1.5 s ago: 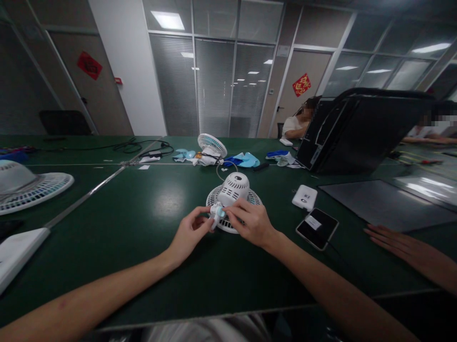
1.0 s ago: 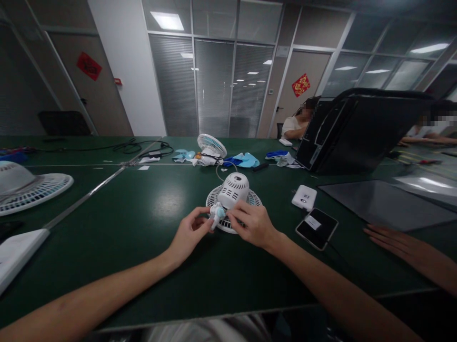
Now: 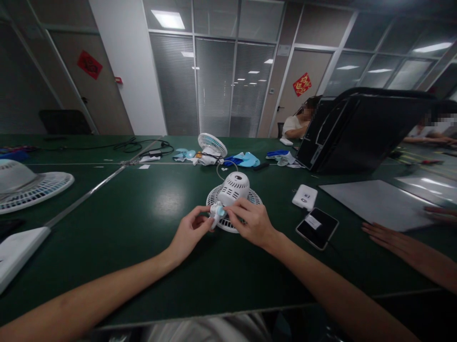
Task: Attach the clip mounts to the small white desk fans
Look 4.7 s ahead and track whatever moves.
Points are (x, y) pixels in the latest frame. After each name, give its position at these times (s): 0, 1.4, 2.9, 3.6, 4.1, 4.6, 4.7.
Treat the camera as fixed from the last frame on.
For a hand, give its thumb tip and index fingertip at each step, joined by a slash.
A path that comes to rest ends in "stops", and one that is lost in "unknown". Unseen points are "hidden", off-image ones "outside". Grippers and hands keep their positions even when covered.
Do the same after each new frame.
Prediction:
small white desk fan: (235, 197) (235, 198) (235, 195) (133, 168) stops
white plastic clip mount: (216, 214) (216, 214) (206, 209) (113, 179) (118, 172) (113, 181) (112, 182)
light blue screw knob: (222, 212) (221, 211) (211, 206) (117, 176) (124, 173) (129, 194) (129, 194)
left hand: (214, 220)/(214, 212) (214, 219)/(214, 211) (216, 211)/(218, 204) (125, 179)/(111, 173) (126, 178)/(118, 170) unknown
right hand: (230, 216)/(224, 211) (229, 218)/(224, 216) (226, 222)/(217, 205) (229, 224)/(217, 214) (228, 227)/(216, 218) stops

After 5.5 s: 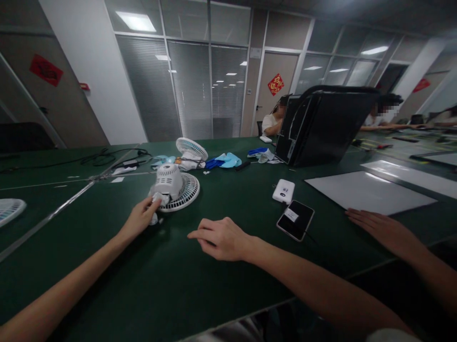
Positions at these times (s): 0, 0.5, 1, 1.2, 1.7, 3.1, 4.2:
small white desk fan: (172, 185) (217, 203) stops
white plastic clip mount: (154, 219) (167, 226) (184, 236) (183, 238) (187, 244) (191, 222) (191, 224)
light blue screw knob: (160, 220) (170, 236) (183, 256) (185, 259) (214, 218) (202, 219) (197, 219)
left hand: (163, 199)/(162, 203) (197, 223)/(198, 230) (187, 228)/(195, 218) (183, 228)/(190, 220) (187, 240)/(188, 235) (193, 223)/(197, 217) (189, 225)/(194, 214)
right hand: (201, 243)/(190, 237) (194, 256)/(188, 249) (183, 271)/(184, 250) (185, 268)/(185, 253) (215, 228)/(212, 216) (206, 227)/(200, 215) (208, 225)/(196, 217)

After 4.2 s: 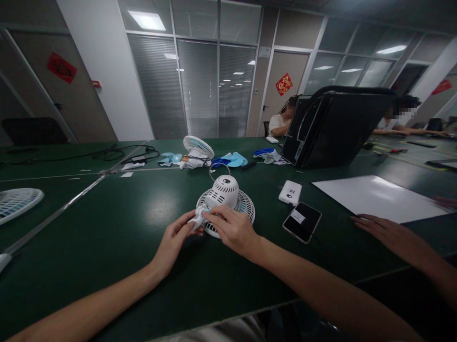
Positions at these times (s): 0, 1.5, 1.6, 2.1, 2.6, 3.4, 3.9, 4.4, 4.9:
right hand: (215, 222)/(204, 213) (212, 224)/(205, 212) (211, 222)/(209, 213) (214, 223)/(212, 217) (213, 221)/(209, 214) (212, 226)/(208, 220) (215, 221)/(210, 216) (214, 223)/(211, 220) (213, 226)/(208, 222)

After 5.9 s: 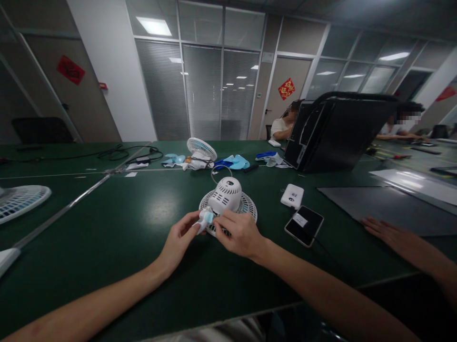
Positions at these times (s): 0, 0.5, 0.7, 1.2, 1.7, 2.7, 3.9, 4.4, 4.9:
small white desk fan: (228, 201) (227, 202) (228, 201) (227, 202) (227, 203) (228, 202) (228, 201) (210, 194) (141, 174)
white plastic clip mount: (203, 222) (203, 222) (203, 221) (203, 220) (203, 221) (203, 221) (198, 220) (181, 199) (120, 186)
light blue screw knob: (208, 218) (210, 217) (209, 217) (209, 216) (209, 217) (209, 217) (206, 216) (185, 196) (123, 183)
left hand: (202, 223)/(207, 214) (202, 223)/(207, 214) (202, 223)/(207, 214) (202, 223)/(207, 214) (202, 223)/(207, 214) (202, 223)/(207, 214) (206, 224)/(206, 200) (189, 202)/(189, 191) (131, 187)/(125, 179)
right hand: (216, 227)/(213, 225) (216, 226)/(213, 224) (218, 222)/(214, 220) (217, 223)/(215, 222) (216, 225)/(211, 223) (217, 224)/(213, 223) (215, 223)/(211, 221) outside (297, 302)/(292, 285)

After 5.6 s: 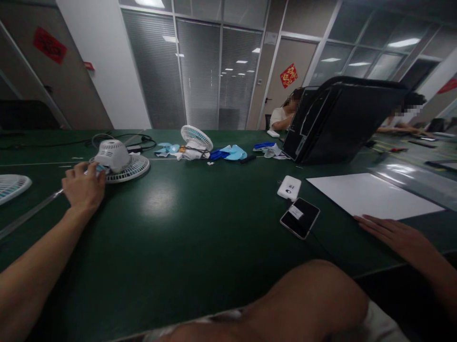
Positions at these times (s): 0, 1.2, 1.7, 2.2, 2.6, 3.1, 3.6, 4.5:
small white desk fan: (118, 161) (118, 162) (126, 162) (183, 173) (219, 192) (224, 192) stops
white plastic clip mount: (93, 171) hidden (117, 191) (135, 206) (153, 221) (182, 245) (185, 233) (196, 212)
light blue screw knob: (100, 169) (112, 192) (124, 187) (173, 205) (199, 234) (211, 235) (220, 208) (213, 217)
left hand: (108, 171)/(97, 163) (110, 175)/(107, 182) (124, 175)/(125, 184) (177, 190)/(176, 200) (207, 214)/(207, 224) (193, 240)/(187, 235) (197, 233)/(189, 220) (200, 216)/(199, 215)
right hand: (352, 296)/(321, 272) (386, 245)/(374, 231) (379, 246)/(379, 225) (208, 284)/(191, 266) (199, 241)/(200, 229) (212, 241)/(207, 232) (221, 213)/(219, 206) (215, 223)/(212, 213)

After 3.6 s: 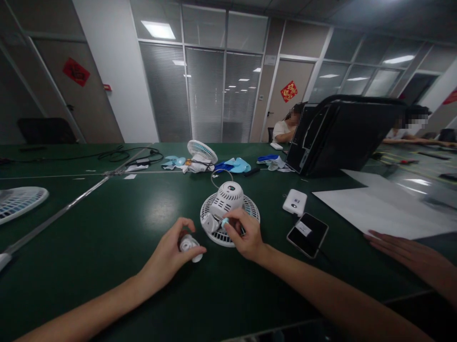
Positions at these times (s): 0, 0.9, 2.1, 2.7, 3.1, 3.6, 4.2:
white plastic clip mount: (191, 248) (202, 227) (205, 225) stops
light blue screw knob: (225, 223) (218, 232) (209, 225) stops
left hand: (203, 248)/(195, 235) (206, 231)/(205, 229) (204, 228)/(208, 219) stops
right hand: (227, 228)/(225, 221) (220, 239)/(217, 228) (214, 231)/(210, 221) (216, 232)/(216, 225) (220, 234)/(211, 225) (219, 234)/(216, 228) (220, 233)/(218, 229)

